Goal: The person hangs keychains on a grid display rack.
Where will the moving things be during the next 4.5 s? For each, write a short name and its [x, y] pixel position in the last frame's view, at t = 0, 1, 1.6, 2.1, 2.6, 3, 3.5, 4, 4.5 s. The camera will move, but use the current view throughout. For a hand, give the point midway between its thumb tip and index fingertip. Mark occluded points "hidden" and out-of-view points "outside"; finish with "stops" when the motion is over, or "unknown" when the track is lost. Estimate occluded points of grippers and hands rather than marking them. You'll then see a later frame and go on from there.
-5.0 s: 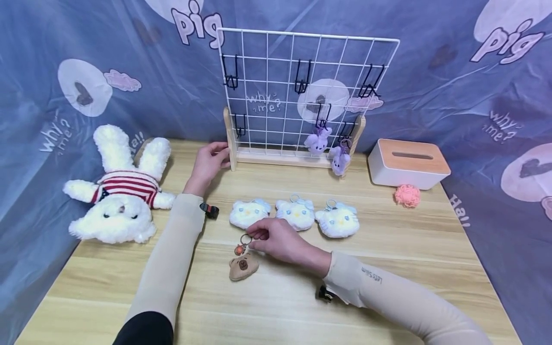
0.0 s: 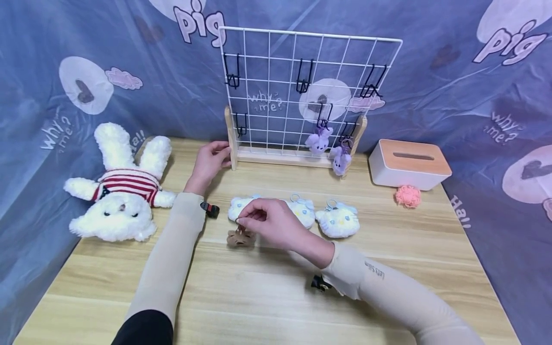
brown plush animal keychain: [240, 238] [242, 206] [242, 186] [241, 172] [239, 162] [237, 159] [240, 157] [242, 151] [241, 150]
right hand: [243, 223] [245, 189] [246, 170] [245, 154] [243, 143] [242, 138] [244, 135] [247, 132] [248, 128]

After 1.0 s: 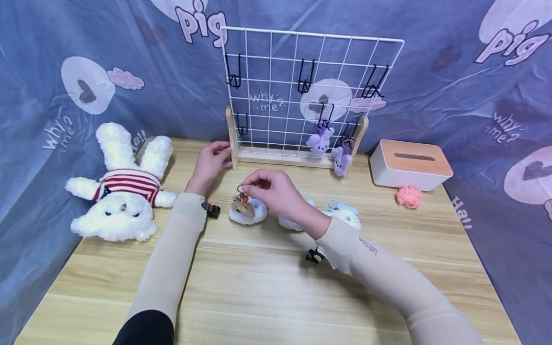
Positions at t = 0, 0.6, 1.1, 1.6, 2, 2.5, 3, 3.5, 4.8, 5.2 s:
brown plush animal keychain: [243, 206] [243, 186] [242, 172] [240, 162] [238, 159] [241, 157] [243, 151] stops
right hand: [246, 189] [247, 170] [246, 154] [245, 144] [243, 138] [246, 135] [248, 132] [249, 128] [260, 142] [278, 151]

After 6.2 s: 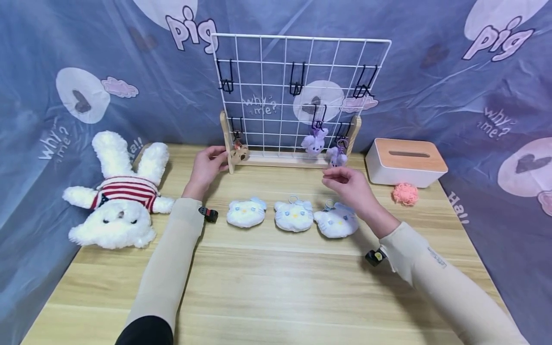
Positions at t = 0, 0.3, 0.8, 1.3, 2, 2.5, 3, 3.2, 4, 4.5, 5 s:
right hand: [329, 177] [338, 184] [340, 194] [337, 201] [336, 205] [337, 206] [337, 205] [337, 204] [341, 199] [340, 200] [344, 195]

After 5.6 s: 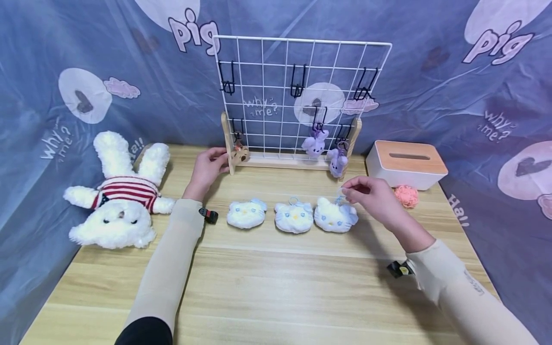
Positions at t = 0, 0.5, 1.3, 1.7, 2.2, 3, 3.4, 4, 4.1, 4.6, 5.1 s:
white plush cat keychain: [335, 217] [342, 197] [360, 162] [360, 149] [361, 138] [364, 133] [360, 133] [353, 126] [352, 126] [349, 123] [349, 122]
right hand: [349, 190] [360, 175] [382, 133] [387, 114] [386, 101] [384, 96] [382, 95] [376, 90] [375, 89] [376, 89] [379, 94]

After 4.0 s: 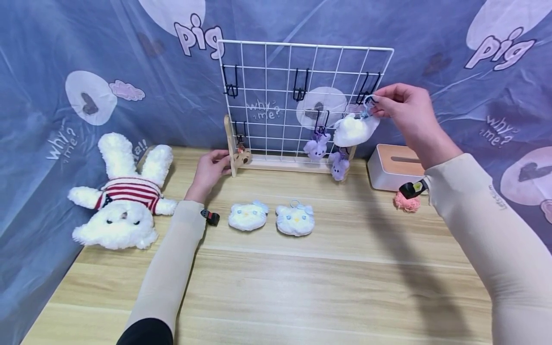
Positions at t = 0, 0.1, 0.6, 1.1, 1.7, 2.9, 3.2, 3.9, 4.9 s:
right hand: [378, 94] [377, 93] [378, 93] [381, 98] [378, 118] [335, 164] [325, 174] [305, 191] [300, 204]

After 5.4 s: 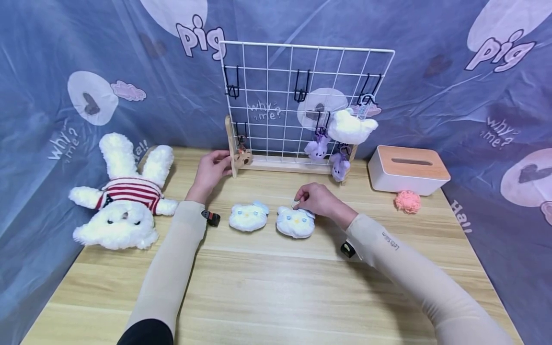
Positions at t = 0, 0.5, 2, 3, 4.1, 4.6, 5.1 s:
white plush cat keychain: [296, 223] [296, 223] [295, 223] [298, 206] [296, 189] [294, 179] [292, 154]
right hand: [301, 207] [301, 207] [302, 197] [306, 186] [308, 164] [302, 152] [299, 126]

